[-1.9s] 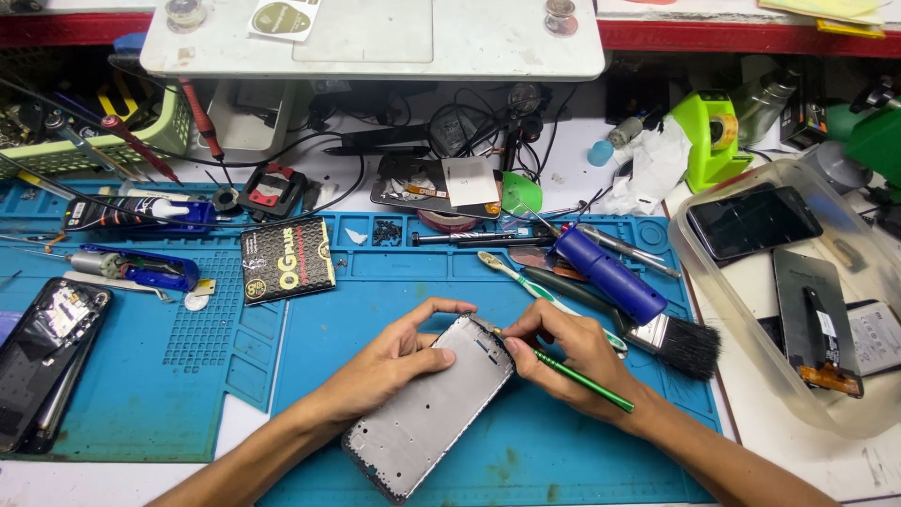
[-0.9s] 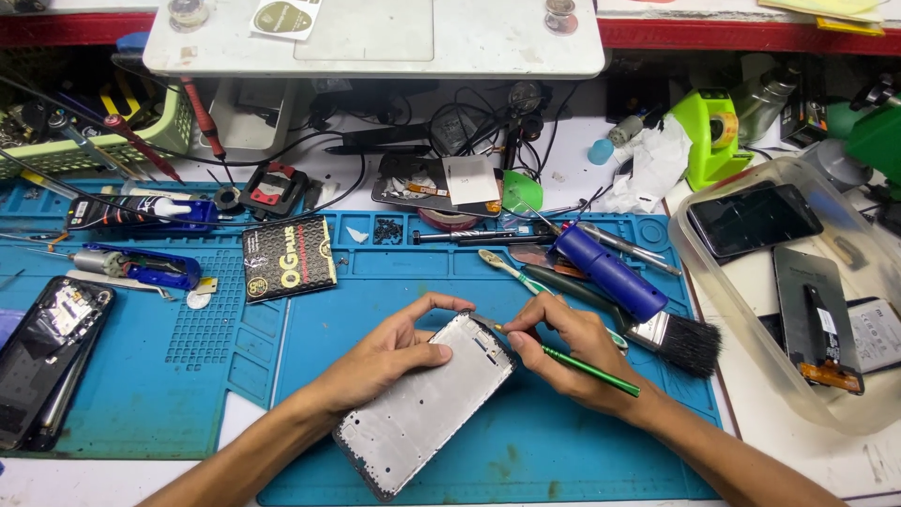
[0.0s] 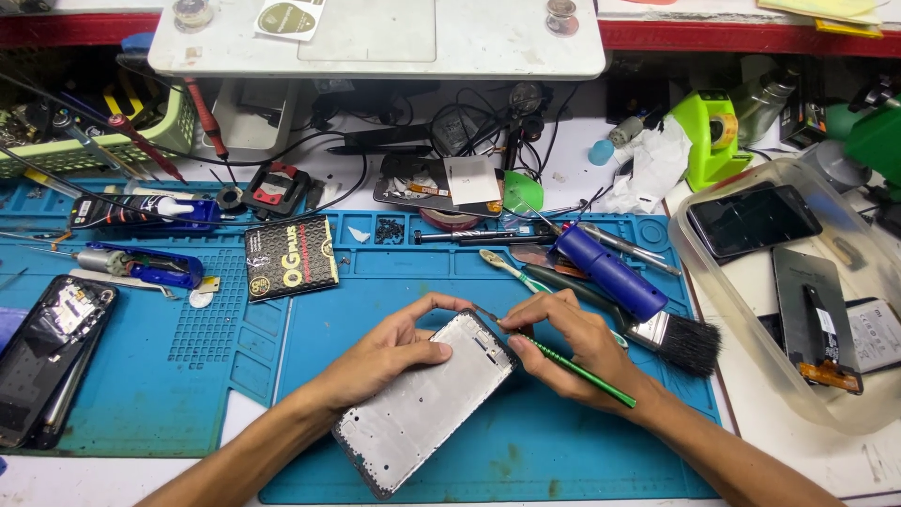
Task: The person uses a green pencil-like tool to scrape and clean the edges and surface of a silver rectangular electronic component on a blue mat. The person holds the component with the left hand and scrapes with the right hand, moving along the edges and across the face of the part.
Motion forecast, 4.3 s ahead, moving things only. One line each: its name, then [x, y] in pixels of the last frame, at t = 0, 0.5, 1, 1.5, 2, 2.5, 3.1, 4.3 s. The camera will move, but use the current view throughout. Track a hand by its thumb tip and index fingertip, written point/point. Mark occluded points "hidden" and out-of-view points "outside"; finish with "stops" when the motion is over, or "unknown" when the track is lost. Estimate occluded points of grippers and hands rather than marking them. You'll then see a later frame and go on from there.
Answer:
green-handled scraping knife: [560, 361] [558, 370] [559, 338] [567, 343] [567, 354] [557, 348] [564, 348] [569, 352]
left hand: [448, 351]/[473, 309] [449, 352]/[473, 312] [442, 353]/[469, 317] [444, 354]/[473, 316] [451, 357]/[477, 316] [449, 359]/[478, 322] stops

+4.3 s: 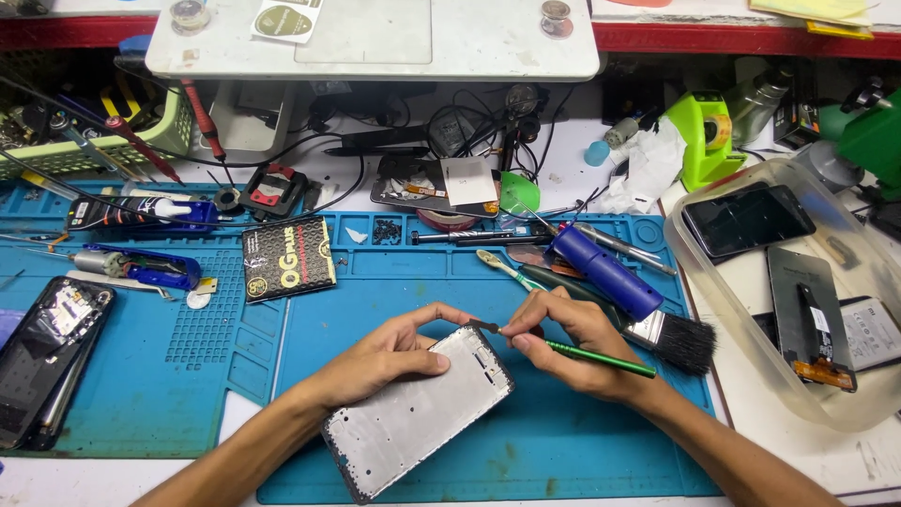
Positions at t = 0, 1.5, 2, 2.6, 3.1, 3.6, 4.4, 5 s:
silver phone frame: [418, 413] [432, 435] [433, 407] [426, 373] [422, 370] [424, 375] stops
green-handled scraping knife: [566, 349] [540, 367] [571, 332] [569, 342] [537, 369] [537, 372] [538, 374] [545, 384]
left hand: [447, 360]/[477, 325] [471, 391]/[486, 360] [462, 353]/[474, 325] [439, 328]/[448, 287] [447, 340]/[427, 288] [478, 388]/[415, 282] [469, 384]/[425, 297] [469, 384]/[426, 297]
right hand: [514, 336]/[508, 334] [489, 356]/[490, 343] [523, 300]/[526, 311] [518, 312]/[518, 297] [495, 351]/[500, 339] [494, 351]/[500, 343] [493, 348]/[510, 354] [501, 354]/[518, 364]

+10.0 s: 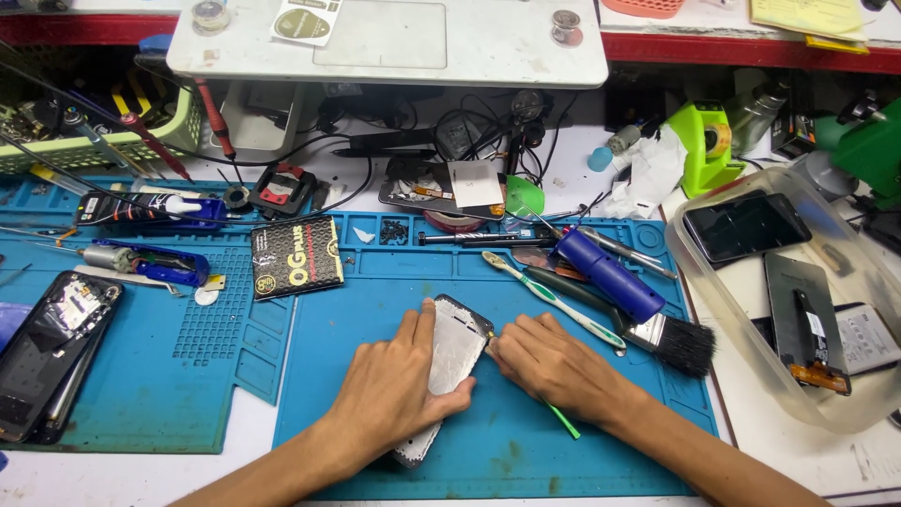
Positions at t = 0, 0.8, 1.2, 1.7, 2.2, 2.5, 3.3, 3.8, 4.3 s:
green-handled scraping knife: [534, 383] [545, 362] [555, 372] [551, 370] [550, 366] [551, 368] [550, 369] [538, 360] [542, 368]
left hand: [475, 382]/[429, 301] [468, 383]/[427, 295] [470, 382]/[428, 295] [470, 382]/[428, 295] [471, 382]/[429, 296] [470, 382]/[428, 296] [470, 383]/[428, 297] [471, 384]/[431, 298] [481, 407]/[447, 312]
right hand: [494, 353]/[516, 365] [509, 344]/[500, 329] [512, 353]/[516, 346] [507, 347]/[510, 350] [505, 343]/[518, 349] [506, 344]/[519, 350] [505, 344]/[521, 349] [494, 342]/[503, 342] [497, 349]/[512, 354]

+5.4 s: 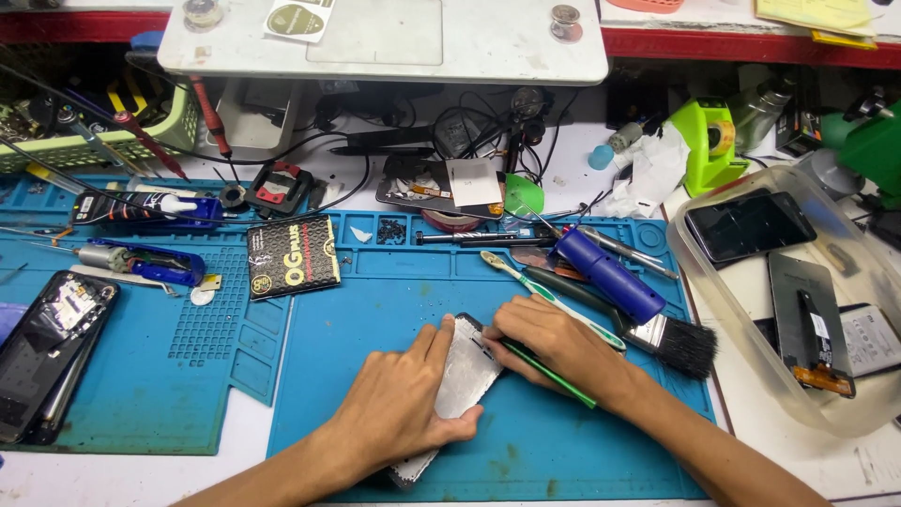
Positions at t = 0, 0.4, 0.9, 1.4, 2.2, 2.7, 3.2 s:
green-handled scraping knife: [534, 363] [542, 377] [533, 377] [535, 387] [534, 387] [531, 379] [533, 367]
right hand: [487, 345]/[499, 348] [494, 349]/[511, 356] [487, 348]/[499, 351] [481, 363]/[501, 359] [489, 356]/[506, 361] [486, 352]/[500, 358] [492, 344]/[501, 346]

